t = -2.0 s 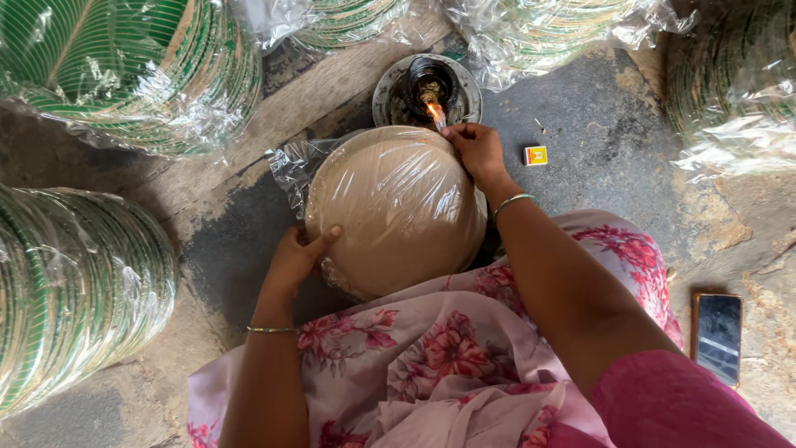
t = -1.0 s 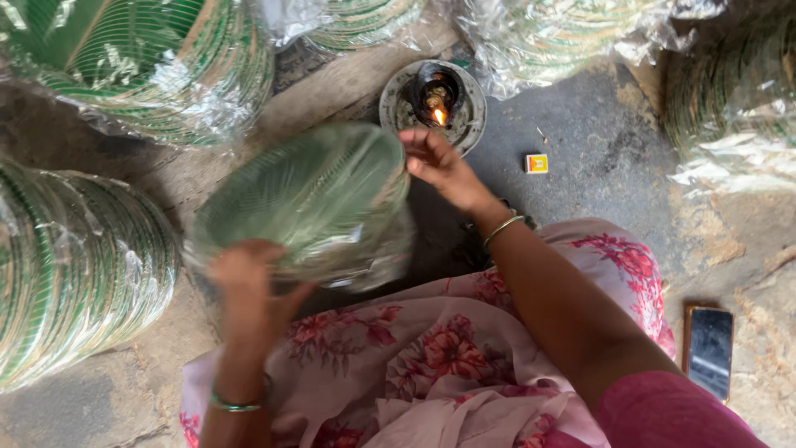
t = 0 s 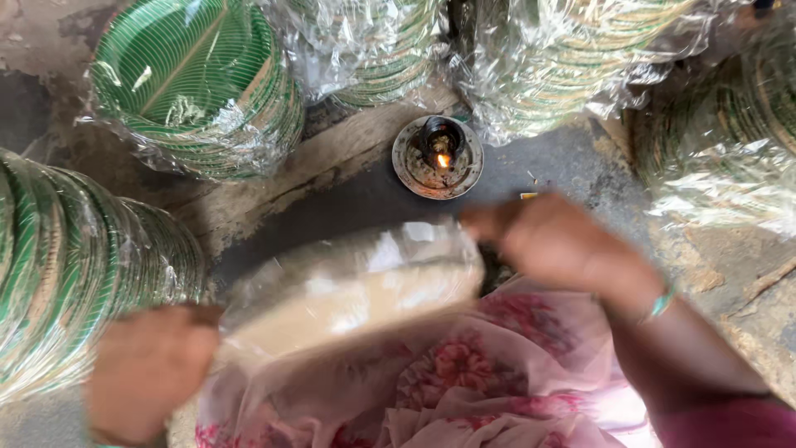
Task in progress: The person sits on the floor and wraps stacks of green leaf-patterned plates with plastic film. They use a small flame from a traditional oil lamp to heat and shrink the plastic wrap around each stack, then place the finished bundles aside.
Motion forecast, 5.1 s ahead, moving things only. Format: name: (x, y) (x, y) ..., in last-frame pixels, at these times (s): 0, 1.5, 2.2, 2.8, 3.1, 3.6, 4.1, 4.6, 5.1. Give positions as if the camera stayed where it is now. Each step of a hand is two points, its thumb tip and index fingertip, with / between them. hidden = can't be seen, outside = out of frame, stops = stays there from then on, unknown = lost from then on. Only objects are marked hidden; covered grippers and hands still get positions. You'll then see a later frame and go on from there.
plastic-wrapped bundle of green plates: (352, 292) (388, 252) (393, 269) (406, 248) (373, 238) outside outside outside outside
left hand: (209, 330)/(205, 321) (300, 212)/(302, 216) (381, 198)/(375, 202) (356, 250)/(336, 248) (325, 231)/(298, 214) (14, 337)/outside outside (26, 287)/(69, 236) (133, 296)/(57, 240)
right hand: (488, 232)/(466, 218) (437, 195)/(439, 178) (400, 224)/(397, 218) (443, 176)/(440, 176) (434, 197)/(431, 187) (402, 207)/(390, 188) (411, 222)/(401, 215) (406, 232)/(395, 224) (400, 245)/(393, 234)

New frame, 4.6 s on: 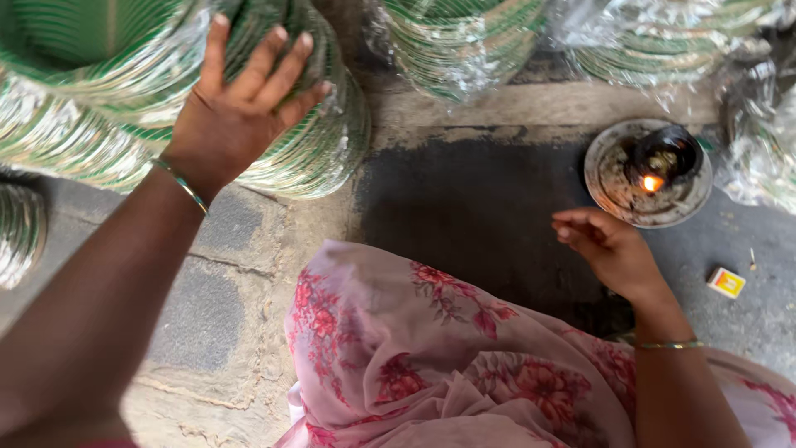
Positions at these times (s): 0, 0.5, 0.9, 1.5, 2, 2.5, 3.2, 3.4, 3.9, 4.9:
plastic-wrapped bundle of green plates: (458, 10) (458, 10) (458, 10) (458, 10) (458, 10) outside (496, 195) (498, 176) (497, 177) (511, 214)
left hand: (268, 102)/(310, 78) (318, 151)/(296, 77) (305, 152)/(299, 60) (321, 145)/(323, 86) (450, 98)/(414, 23) outside (404, 52)/(425, 49) (369, 164)/(385, 148) (430, 165)/(391, 166) (419, 224)/(421, 219)
right hand: (567, 234)/(560, 219) (556, 244)/(554, 228) (538, 257)/(536, 238) (530, 266)/(531, 246) (521, 274)/(523, 252) (524, 275)/(525, 253) (649, 172)/(629, 167) (633, 219)/(631, 216) (542, 216)/(593, 212) (631, 275)/(630, 256)

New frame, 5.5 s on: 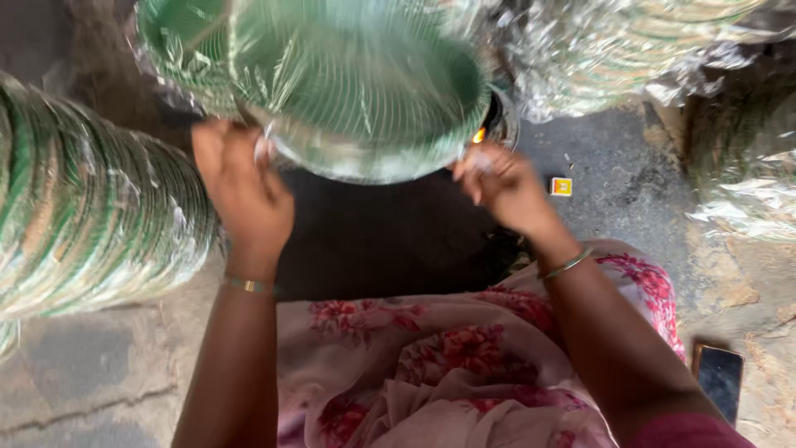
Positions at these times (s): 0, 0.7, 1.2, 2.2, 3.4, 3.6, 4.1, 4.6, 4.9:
plastic-wrapped bundle of green plates: (361, 97) (420, 222) (411, 222) (429, 230) (350, 183) (350, 187) (381, 256) (369, 94) (403, 220)
left hand: (263, 157)/(262, 143) (378, 136)/(369, 147) (358, 139)/(354, 143) (344, 201)/(360, 225) (338, 243)/(295, 189) (295, 245)/(270, 224) (233, 266)/(229, 263) (262, 151)/(263, 141) (317, 157)/(315, 160)
right hand: (465, 172)/(455, 171) (477, 155)/(483, 152) (470, 155)/(485, 151) (479, 150)/(474, 150) (420, 195)/(428, 173) (414, 237)/(416, 230) (503, 216)/(491, 206) (486, 151)/(479, 161) (467, 152)/(466, 152)

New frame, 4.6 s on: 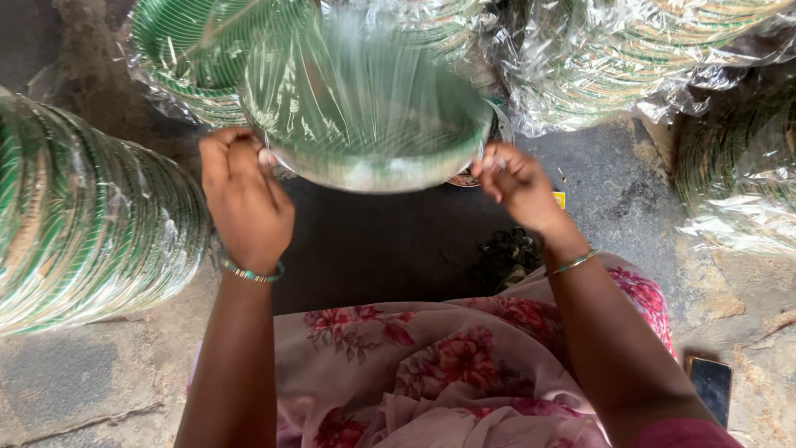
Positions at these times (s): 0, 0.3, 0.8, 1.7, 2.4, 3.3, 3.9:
plastic-wrapped bundle of green plates: (367, 106) (397, 232) (420, 240) (398, 268) (414, 236) outside outside
tall stack of wrapped green plates: (90, 214) (90, 214) (90, 214) (90, 214) (90, 214) (90, 214) (7, 198)
left hand: (260, 164)/(261, 154) (313, 168)/(311, 171) (350, 185)/(346, 191) (397, 174)/(391, 174) (364, 217)/(341, 210) outside (170, 231)/(171, 239)
right hand: (484, 165)/(477, 175) (464, 166)/(463, 165) (478, 164)/(492, 157) (424, 207)/(419, 199) (472, 162)/(470, 161) (409, 209)/(399, 196) (359, 253)/(345, 246)

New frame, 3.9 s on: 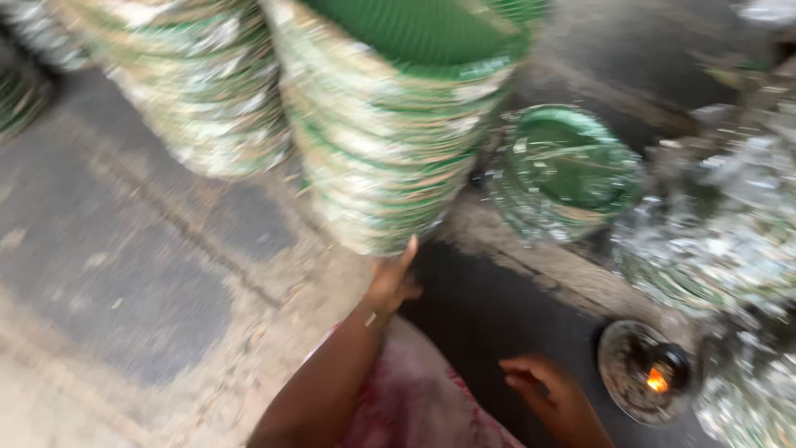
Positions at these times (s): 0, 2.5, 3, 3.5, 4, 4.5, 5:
plastic-wrapped bundle of green plates: (566, 162) (566, 162) (576, 165) (689, 147) (589, 393) (534, 344) (528, 343)
tall stack of wrapped green plates: (386, 143) (358, 98) (416, 132) stops
left hand: (419, 236)/(396, 233) (363, 101)/(350, 108) (558, 233)/(553, 184) (730, 136)/(762, 116) (587, 212)/(590, 220) (417, 335)/(416, 310) (468, 345)/(442, 349)
right hand: (516, 382)/(508, 365) outside/(459, 444) (470, 447)/(466, 439) (530, 386)/(541, 376) (714, 420)/(696, 409) outside (517, 411)/(519, 430)

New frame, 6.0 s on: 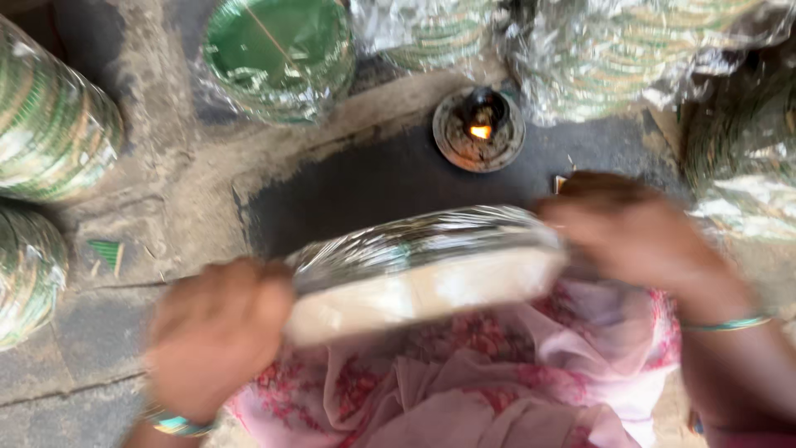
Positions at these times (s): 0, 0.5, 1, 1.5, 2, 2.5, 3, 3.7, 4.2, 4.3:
plastic-wrapped bundle of green plates: (423, 274) (378, 86) (422, 224) (426, 228) (403, 232) (422, 238) (430, 226) (383, 208) (381, 195) (382, 195)
left hand: (272, 276)/(260, 281) (297, 158)/(297, 148) (374, 144)/(370, 147) (386, 145)/(380, 150) (367, 154)/(375, 150) (346, 168)/(353, 190) (384, 229)/(360, 218) (362, 232)/(320, 192) (336, 250)/(322, 239) (343, 259)/(341, 259)
right hand: (572, 208)/(546, 194) (472, 169)/(462, 171) (478, 158)/(474, 153) (482, 157)/(497, 152) (446, 195)/(441, 179) (453, 164)/(450, 162) (484, 155)/(482, 160) (470, 181)/(465, 156) (442, 240)/(442, 234) (446, 244)/(446, 245)

